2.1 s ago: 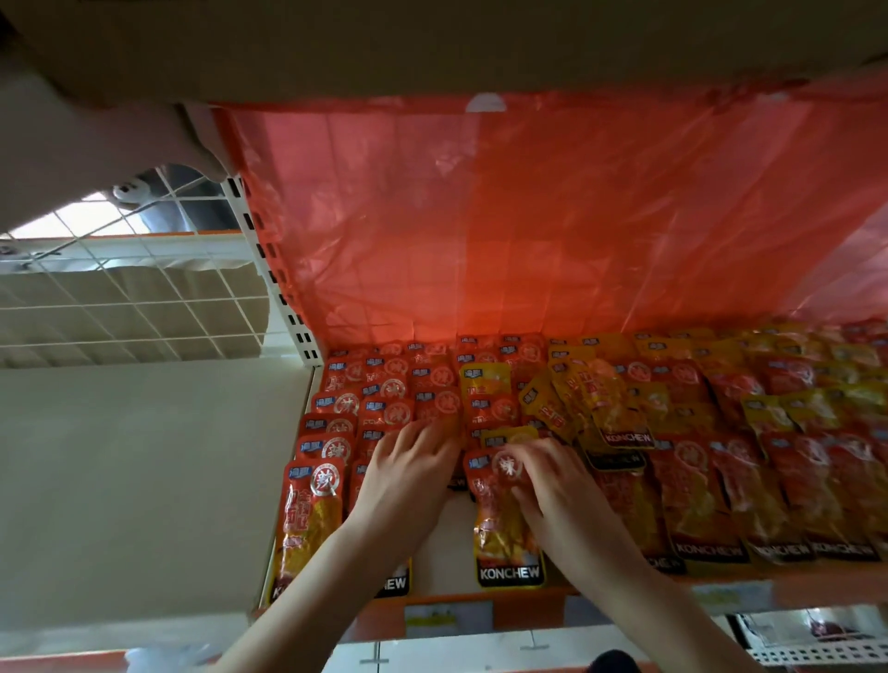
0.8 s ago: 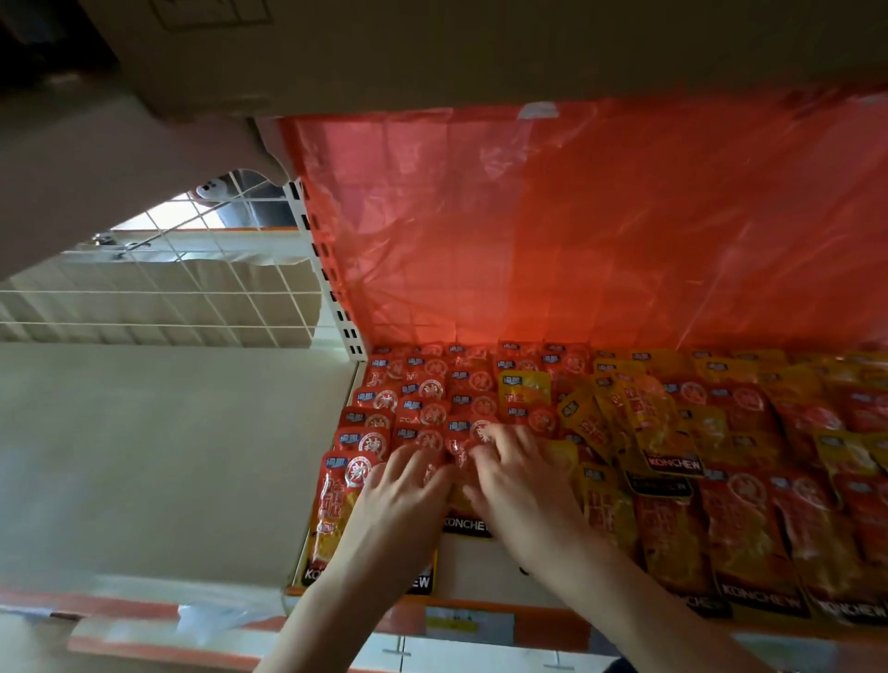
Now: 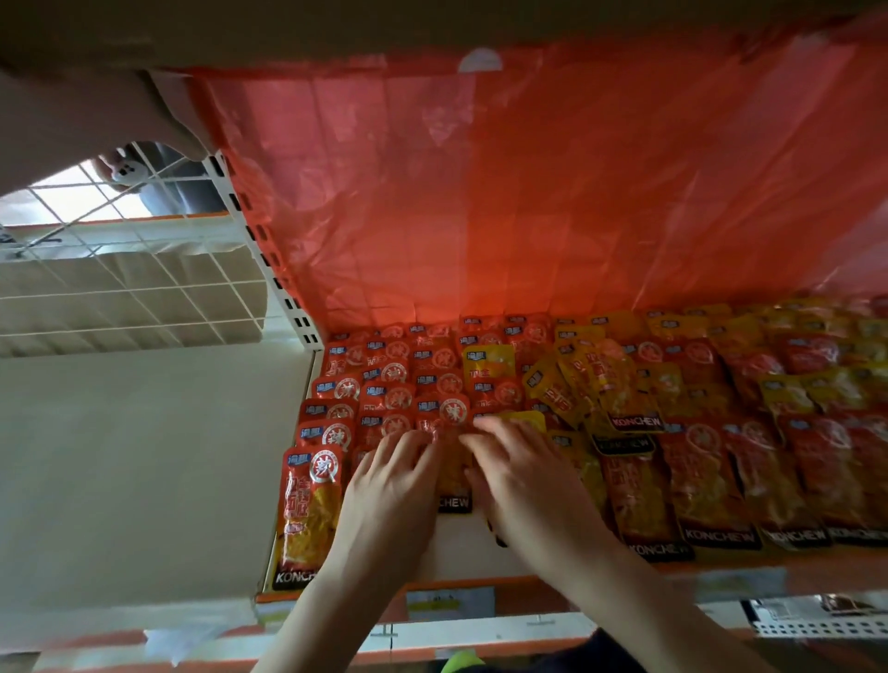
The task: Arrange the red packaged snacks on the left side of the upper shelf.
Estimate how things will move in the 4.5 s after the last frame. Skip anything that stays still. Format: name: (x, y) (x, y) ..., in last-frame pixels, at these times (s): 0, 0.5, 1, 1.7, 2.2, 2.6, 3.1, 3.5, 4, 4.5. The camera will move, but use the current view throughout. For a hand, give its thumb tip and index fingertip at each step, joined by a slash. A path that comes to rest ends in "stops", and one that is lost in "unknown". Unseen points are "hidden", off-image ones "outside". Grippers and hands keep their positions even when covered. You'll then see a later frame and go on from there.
yellow snack packet: (524, 425) (535, 474) (561, 458) (650, 380) (694, 416) stops
red snack packet: hidden hidden hidden (511, 471) (512, 469) (500, 456) (466, 497) (442, 506) (430, 515) (453, 499)
right hand: (480, 480)/(466, 437) (514, 531)/(540, 458) (549, 467)/(555, 405) (669, 372)/(659, 335) (616, 405)/(608, 370) (537, 459)/(521, 425) (456, 475)/(458, 413) (442, 494)/(457, 438) (434, 495)/(438, 457) (368, 492)/(363, 456)

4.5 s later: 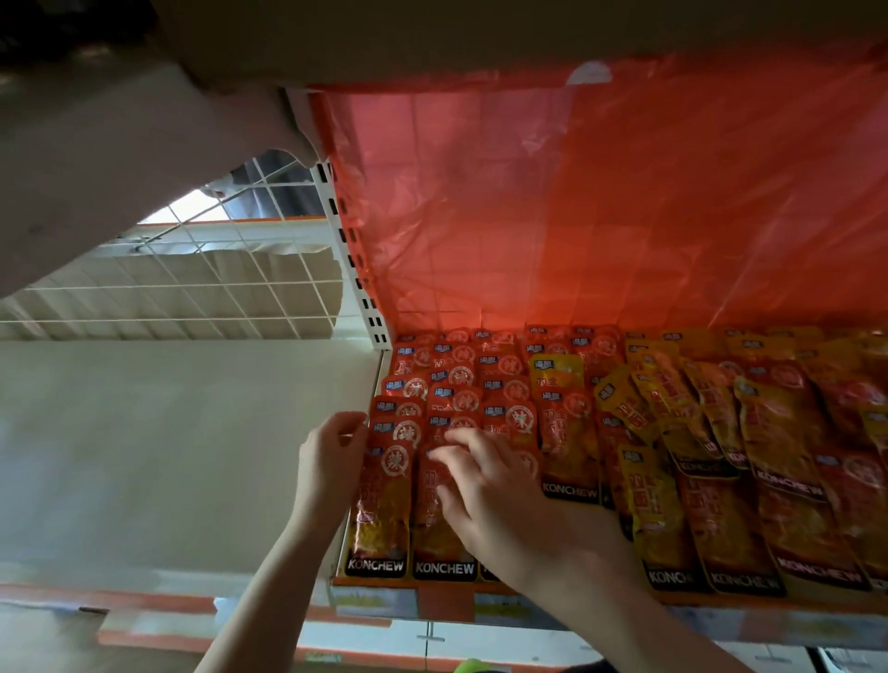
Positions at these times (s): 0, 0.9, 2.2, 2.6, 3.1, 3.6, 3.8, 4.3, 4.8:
yellow snack packet: (556, 372) (556, 372) (566, 360) (596, 334) (739, 380) (785, 385) (772, 413) stops
red snack packet: (569, 445) (569, 445) (569, 445) (569, 445) (569, 445) (589, 448) (589, 447) (583, 443) (577, 399)
left hand: (361, 424)/(365, 414) (342, 407)/(356, 400) (537, 352)/(542, 327) (546, 306)/(557, 287) (618, 414)/(620, 381) (570, 487)/(605, 429) (569, 480)/(601, 423) (556, 509)/(574, 452) (572, 484)/(566, 428)
right hand: (439, 488)/(434, 453) (408, 463)/(406, 423) (567, 476)/(560, 426) (606, 412)/(611, 374) (757, 369)/(768, 360) (712, 387)/(711, 363) (582, 386)/(572, 364) (547, 395)/(551, 367) (577, 350)/(568, 342)

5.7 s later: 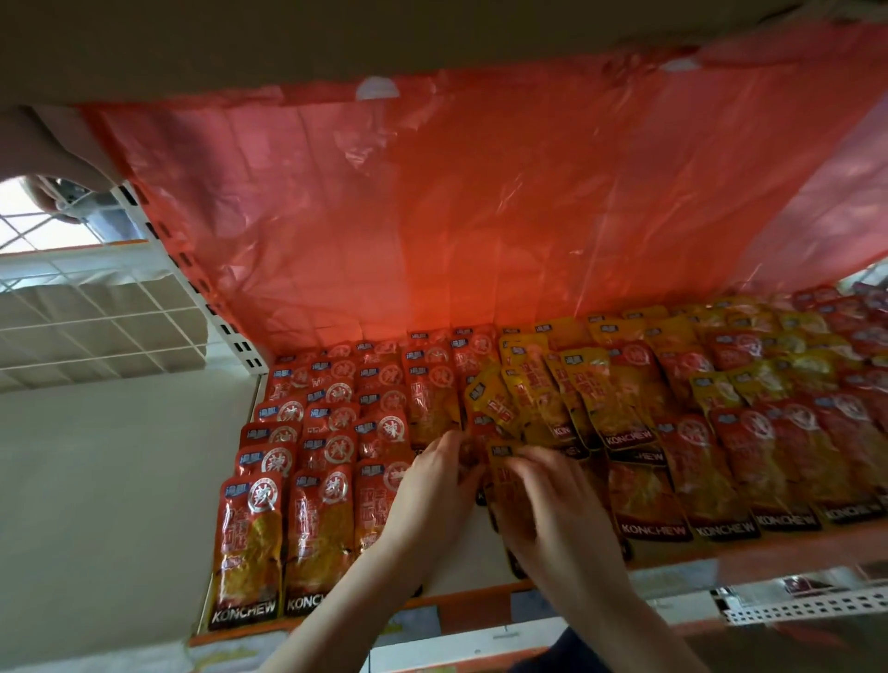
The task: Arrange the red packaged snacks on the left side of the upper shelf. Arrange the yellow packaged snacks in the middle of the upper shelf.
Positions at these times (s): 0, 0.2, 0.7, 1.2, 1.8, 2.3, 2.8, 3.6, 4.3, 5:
bunch of yellow snack packets: (494, 401) (494, 401) (494, 401) (494, 401) (494, 401) (494, 401) (494, 406) (517, 397) (482, 376) (651, 389)
yellow snack packet: (508, 486) (507, 477) (514, 457) (539, 524) stops
red snack packet: (475, 451) (478, 453) (492, 470) (426, 457) (406, 441) (425, 451) (570, 474) stops
left hand: (484, 460)/(476, 432) (485, 455)/(474, 436) (469, 446)/(467, 447) (414, 438)/(415, 422) (399, 423)/(412, 407) (428, 443)/(446, 420) (479, 427)/(469, 395) (540, 394)/(491, 384) (487, 359)/(474, 342) (623, 397)/(609, 377)
right hand: (497, 510)/(506, 466) (486, 527)/(496, 482) (505, 514)/(507, 483) (432, 547)/(433, 468) (436, 510)/(432, 465) (469, 458)/(457, 439) (530, 450)/(550, 405) (529, 470)/(524, 417) (609, 412)/(594, 391) (666, 374)/(660, 363)

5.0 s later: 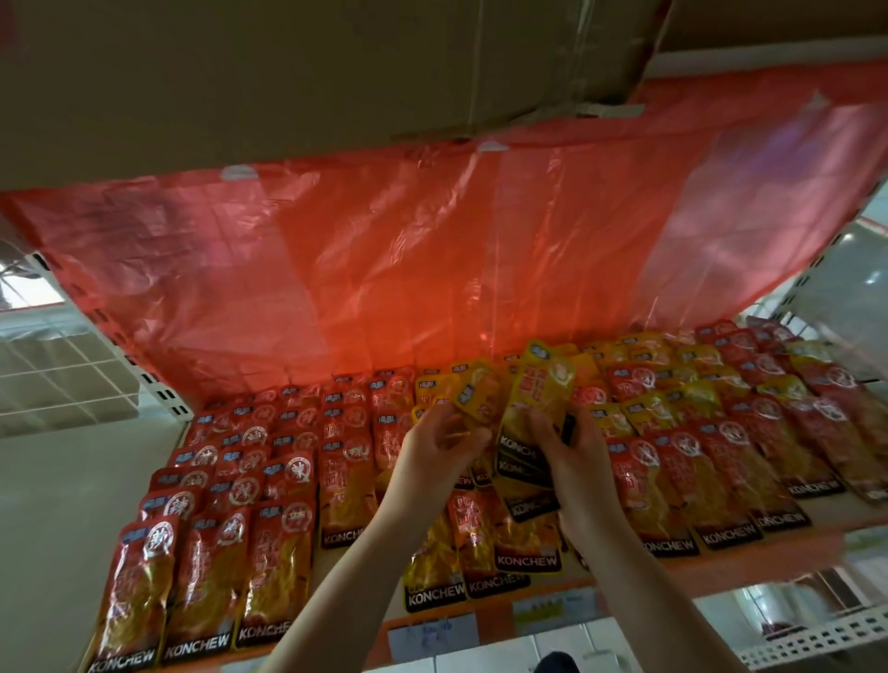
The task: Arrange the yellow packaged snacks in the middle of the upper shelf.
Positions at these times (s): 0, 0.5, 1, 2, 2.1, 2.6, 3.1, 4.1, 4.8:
bunch of yellow snack packets: (527, 420) (563, 413) (538, 426) stops
yellow snack packet: (434, 559) (434, 559) (420, 538) (560, 413) (566, 418) (573, 423) stops
red snack packet: (391, 437) (391, 437) (391, 437) (391, 437) (391, 437) (397, 456) (401, 453) (394, 496) (340, 530)
left hand: (489, 428)/(481, 410) (414, 489)/(404, 457) (392, 482)/(389, 459) (428, 449)/(435, 423) (434, 453)/(445, 427) (374, 468)/(382, 436) (380, 429)/(381, 408) (340, 522)/(365, 465) (309, 489)/(328, 468)
right hand: (530, 405)/(534, 396) (582, 400)/(596, 378) (469, 490)/(457, 469) (571, 425)/(581, 383) (575, 428)/(584, 389) (426, 479)/(407, 445) (405, 499)/(402, 464) (391, 465)/(407, 426) (354, 503)/(371, 458)

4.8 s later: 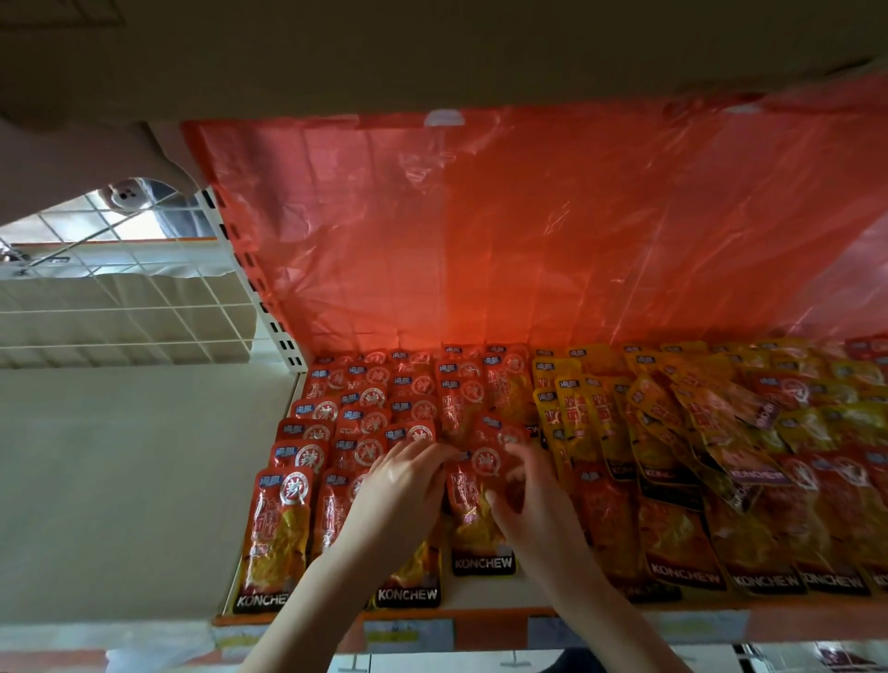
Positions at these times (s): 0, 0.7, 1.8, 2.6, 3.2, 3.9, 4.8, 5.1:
red snack packet: (479, 509) (483, 526) (478, 513) (471, 450) stops
red snack packet: (509, 393) (509, 393) (509, 393) (509, 397) (511, 389) (536, 420) (485, 532) (483, 526)
left hand: (444, 462)/(460, 444) (460, 510)/(479, 469) (451, 464)/(464, 436) (470, 461)/(488, 438) (509, 464)/(501, 433) (445, 479)/(453, 457) (434, 480)/(449, 449) (437, 456)/(451, 431)
right hand: (484, 482)/(502, 439) (486, 453)/(491, 418) (493, 451)/(493, 442) (513, 371)/(511, 343) (495, 376)/(517, 322) (570, 380)/(578, 350) (490, 504)/(490, 467) (485, 486)/(488, 460)

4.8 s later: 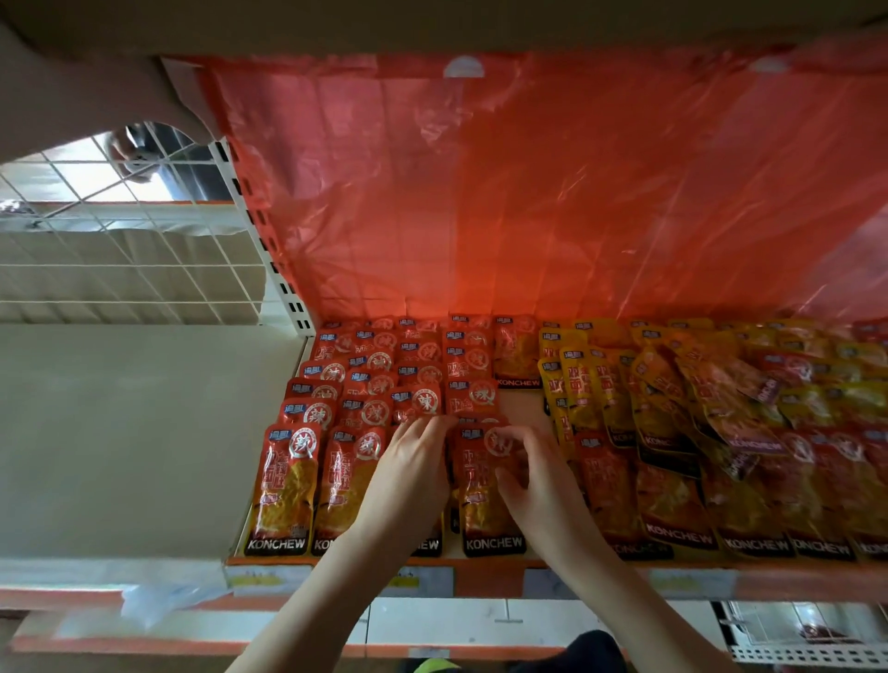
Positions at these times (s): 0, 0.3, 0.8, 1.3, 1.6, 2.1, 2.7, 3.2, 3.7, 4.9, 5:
red snack packet: (487, 490) (485, 484) (475, 488) (474, 490) (470, 488) (458, 484) (487, 481) stops
red snack packet: (516, 351) (516, 351) (516, 351) (516, 351) (516, 351) (516, 351) (516, 351) (516, 351) (516, 351) (525, 335) (529, 333)
small stack of yellow snack packets: (580, 395) (580, 395) (580, 395) (580, 395) (580, 395) (580, 395) (580, 395) (573, 380) (577, 370) (570, 335) (574, 332)
left hand: (439, 439)/(455, 411) (442, 417)/(456, 393) (382, 447)/(408, 410) (401, 472)/(405, 423) (390, 423)/(401, 402) (392, 430)/(401, 405) (475, 416)/(488, 393) (546, 398)/(549, 382) (561, 404)/(561, 375) (528, 348)/(524, 335) (534, 339)/(523, 338)
right hand: (492, 464)/(493, 429) (488, 446)/(492, 422) (488, 467)/(484, 419) (490, 435)/(482, 411) (469, 452)/(476, 421) (447, 465)/(469, 423) (557, 434)/(551, 415) (588, 391)/(591, 363) (602, 415)/(608, 376) (552, 371)/(538, 346) (558, 355)/(548, 337)

